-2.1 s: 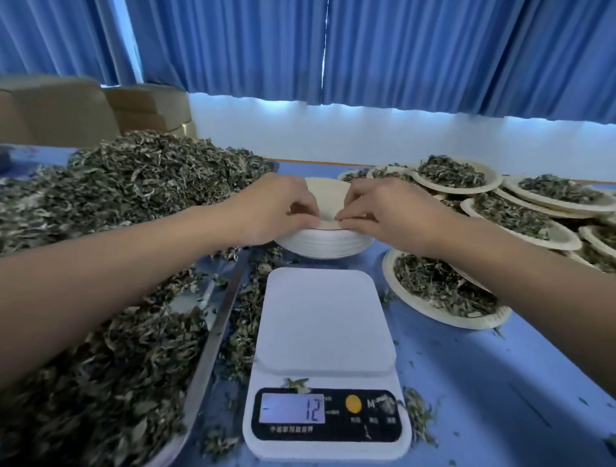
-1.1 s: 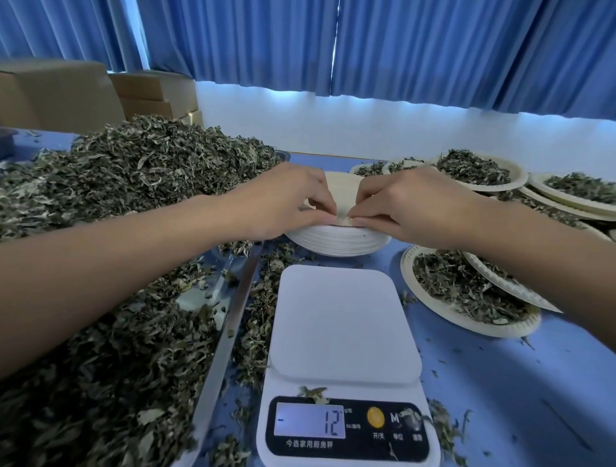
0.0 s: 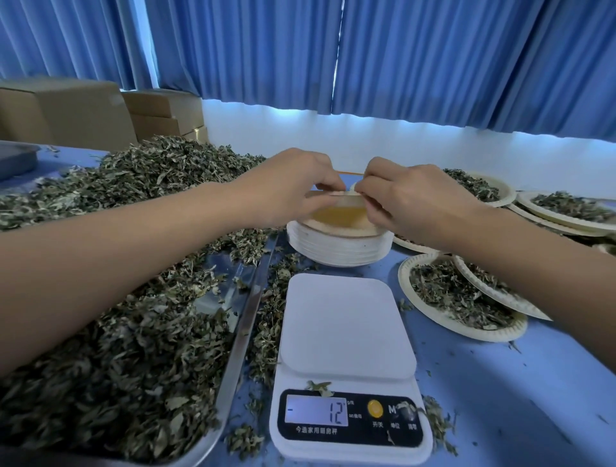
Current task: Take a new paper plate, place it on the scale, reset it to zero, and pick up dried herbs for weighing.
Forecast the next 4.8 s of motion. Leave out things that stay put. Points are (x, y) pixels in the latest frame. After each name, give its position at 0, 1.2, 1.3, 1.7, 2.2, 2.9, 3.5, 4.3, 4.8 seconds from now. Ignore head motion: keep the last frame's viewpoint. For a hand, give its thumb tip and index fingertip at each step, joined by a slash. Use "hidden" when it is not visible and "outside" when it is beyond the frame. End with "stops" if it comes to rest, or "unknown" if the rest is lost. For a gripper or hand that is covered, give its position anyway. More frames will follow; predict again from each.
beige paper plate: (345, 198) (360, 328) (360, 328) (360, 328) (360, 328) (360, 328) (360, 328) (360, 328) (384, 323)
handful of dried herbs: hidden hidden hidden (220, 270) (316, 239) (361, 289) (369, 307) (369, 307) (389, 302)
left hand: (338, 198)/(344, 196) (225, 343)/(205, 305) (229, 343)/(214, 312) (233, 280)/(216, 286) (343, 223)/(321, 234) (379, 238)/(366, 245) (320, 219)/(314, 224) (269, 246)/(259, 259) (317, 280)/(297, 311)
right hand: (362, 190)/(361, 187) (443, 296)/(466, 338) (444, 296)/(468, 340) (450, 294)/(471, 338) (457, 289)/(473, 334) (458, 285)/(468, 327) (466, 285)/(475, 326) (442, 288)/(445, 334) (446, 304)/(472, 346)

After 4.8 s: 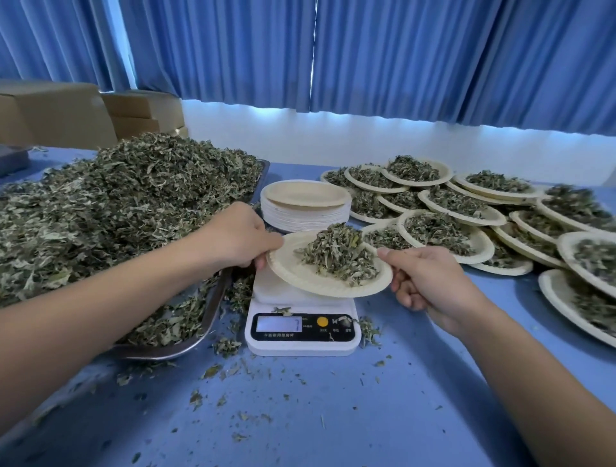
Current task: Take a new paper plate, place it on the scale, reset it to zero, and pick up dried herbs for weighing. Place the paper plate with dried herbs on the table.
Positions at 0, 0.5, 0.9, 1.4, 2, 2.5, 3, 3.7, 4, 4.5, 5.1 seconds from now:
beige paper plate: (329, 264) (431, 240) (465, 192) (460, 197) stops
beige paper plate: (307, 195) (307, 195) (307, 195) (307, 195) (307, 195) (303, 190) (304, 191) (304, 188) (305, 182) (307, 240) (302, 265)
handful of dried herbs: (338, 254) (437, 233) (468, 185) (462, 192) stops
left hand: (280, 238)/(265, 260) (384, 228)/(377, 225) (421, 184)/(416, 183) (416, 194)/(414, 195) (335, 188)/(338, 194) (296, 207)/(302, 204) (295, 202)/(301, 200) (296, 193)/(299, 192) (287, 182)/(296, 176) (280, 251)/(289, 246) (210, 287)/(202, 256)
right hand: (377, 250)/(393, 276) (476, 243)/(484, 253) (505, 205)/(506, 209) (495, 203)/(497, 197) (357, 192)/(347, 184) (313, 201)/(307, 209) (311, 201)/(309, 208) (322, 190)/(324, 191) (321, 172)/(318, 174) (372, 229)/(363, 228) (380, 270)/(407, 295)

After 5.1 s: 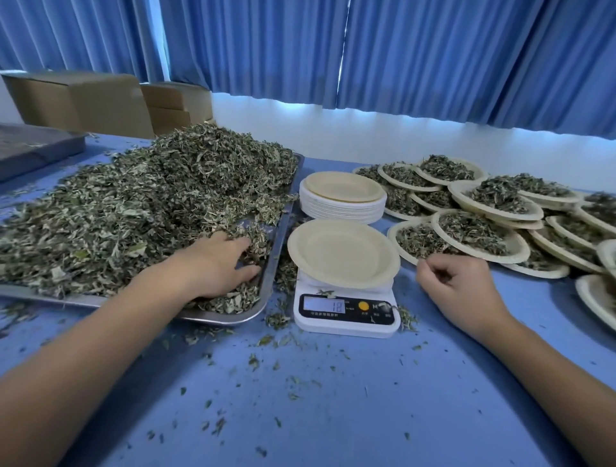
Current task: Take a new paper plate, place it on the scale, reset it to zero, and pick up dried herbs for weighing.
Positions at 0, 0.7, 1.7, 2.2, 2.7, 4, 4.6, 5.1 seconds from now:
handful of dried herbs: hidden hidden (245, 246) (266, 206) (351, 249) (346, 245) stops
pinch of dried herbs: hidden hidden hidden hidden hidden (260, 218) (315, 203) hidden
left hand: (258, 268)/(249, 240) (261, 249)/(242, 276) (255, 211)/(223, 237) (269, 165)/(249, 198) (374, 208)/(342, 228) (258, 217)/(267, 215) (322, 203)/(318, 190) (251, 229)/(247, 224)
right hand: (419, 263)/(446, 288) (414, 272)/(441, 291) (409, 272)/(439, 294) (408, 271)/(435, 294) (410, 271)/(440, 293) (411, 269)/(435, 294) (412, 268)/(433, 294) (411, 266)/(429, 294)

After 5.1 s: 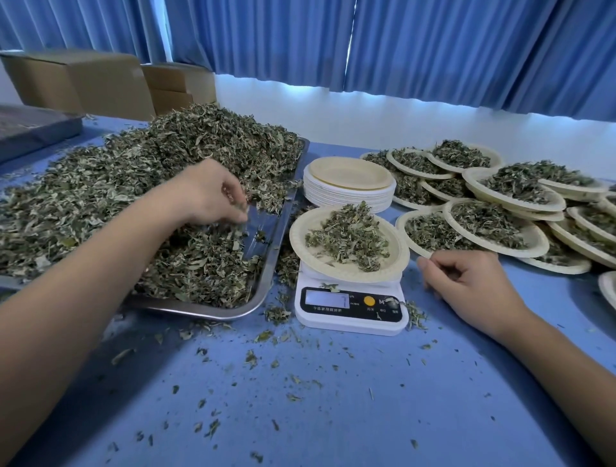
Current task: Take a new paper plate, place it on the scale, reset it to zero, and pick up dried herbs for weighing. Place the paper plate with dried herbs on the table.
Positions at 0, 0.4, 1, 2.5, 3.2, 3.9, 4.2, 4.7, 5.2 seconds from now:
beige paper plate: (348, 245) (351, 244) (420, 223) outside (594, 179) stops
handful of dried herbs: (348, 236) (351, 237) (421, 217) outside (596, 175) stops
left hand: (251, 217)/(247, 212) (304, 212)/(286, 231) (381, 206)/(374, 215) (581, 155)/(583, 155) (556, 162)/(544, 155) (410, 139)/(406, 138) (340, 168)/(335, 171) (341, 184)/(340, 184) (339, 186)/(347, 184)
right hand: (421, 259)/(440, 289) (414, 240)/(418, 275) (449, 242)/(466, 248) outside outside (430, 132)/(435, 141) (352, 163)/(350, 169) (357, 187)/(355, 190) (371, 183)/(367, 189)

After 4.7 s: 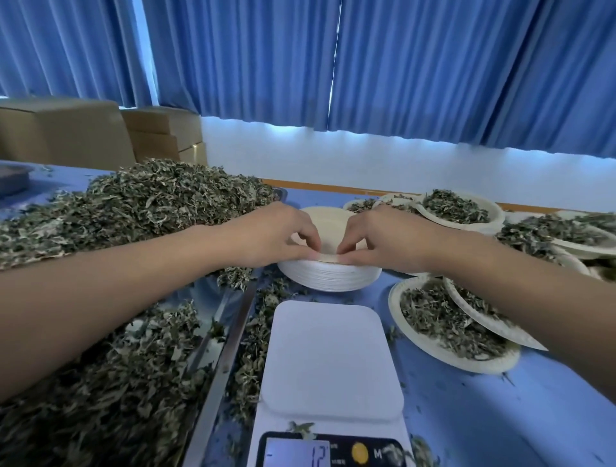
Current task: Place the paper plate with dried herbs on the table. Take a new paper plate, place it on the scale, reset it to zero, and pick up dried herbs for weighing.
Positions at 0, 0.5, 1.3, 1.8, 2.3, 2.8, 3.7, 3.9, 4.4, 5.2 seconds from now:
beige paper plate: (329, 234) (334, 260) (337, 349) stops
handful of dried herbs: hidden hidden hidden (198, 341) (224, 274) (329, 337) stops
left hand: (318, 255)/(317, 253) (312, 269)/(324, 264) (203, 342)/(183, 338) (206, 337)/(185, 350) (226, 246)/(216, 277) (358, 271)/(336, 293) (239, 268)/(242, 260) (238, 266)/(244, 239) (252, 239)/(260, 229) (219, 339)/(223, 333)
right hand: (339, 257)/(337, 260) (353, 273)/(349, 272) (442, 359)/(493, 419) (433, 365)/(485, 419) (452, 358)/(495, 413) (454, 357)/(503, 413) (424, 372)/(480, 408) (424, 373)/(480, 410) (422, 379)/(480, 409) (421, 378)/(465, 419)

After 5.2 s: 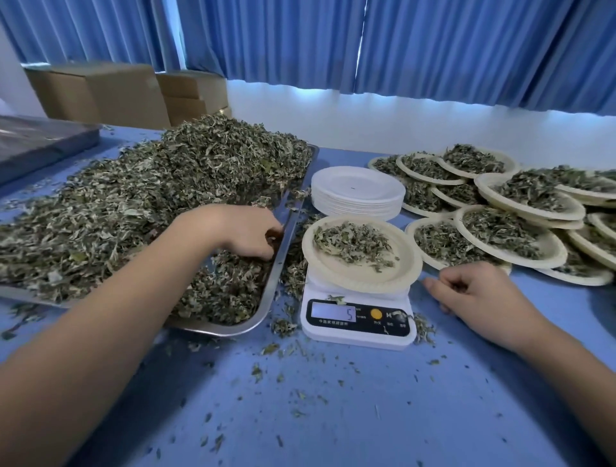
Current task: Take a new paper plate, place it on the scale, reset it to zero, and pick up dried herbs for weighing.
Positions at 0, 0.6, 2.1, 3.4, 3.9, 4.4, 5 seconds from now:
pinch of dried herbs: (272, 241) (253, 238) hidden hidden hidden hidden hidden
pinch of dried herbs: hidden hidden hidden (342, 236) (353, 204) (335, 201) (247, 239)
left hand: (272, 248)/(274, 247) (253, 228)/(265, 222) (317, 202)/(318, 204) (367, 250)/(363, 220) (349, 196)/(347, 195) (331, 197)/(328, 194) (247, 226)/(250, 227)

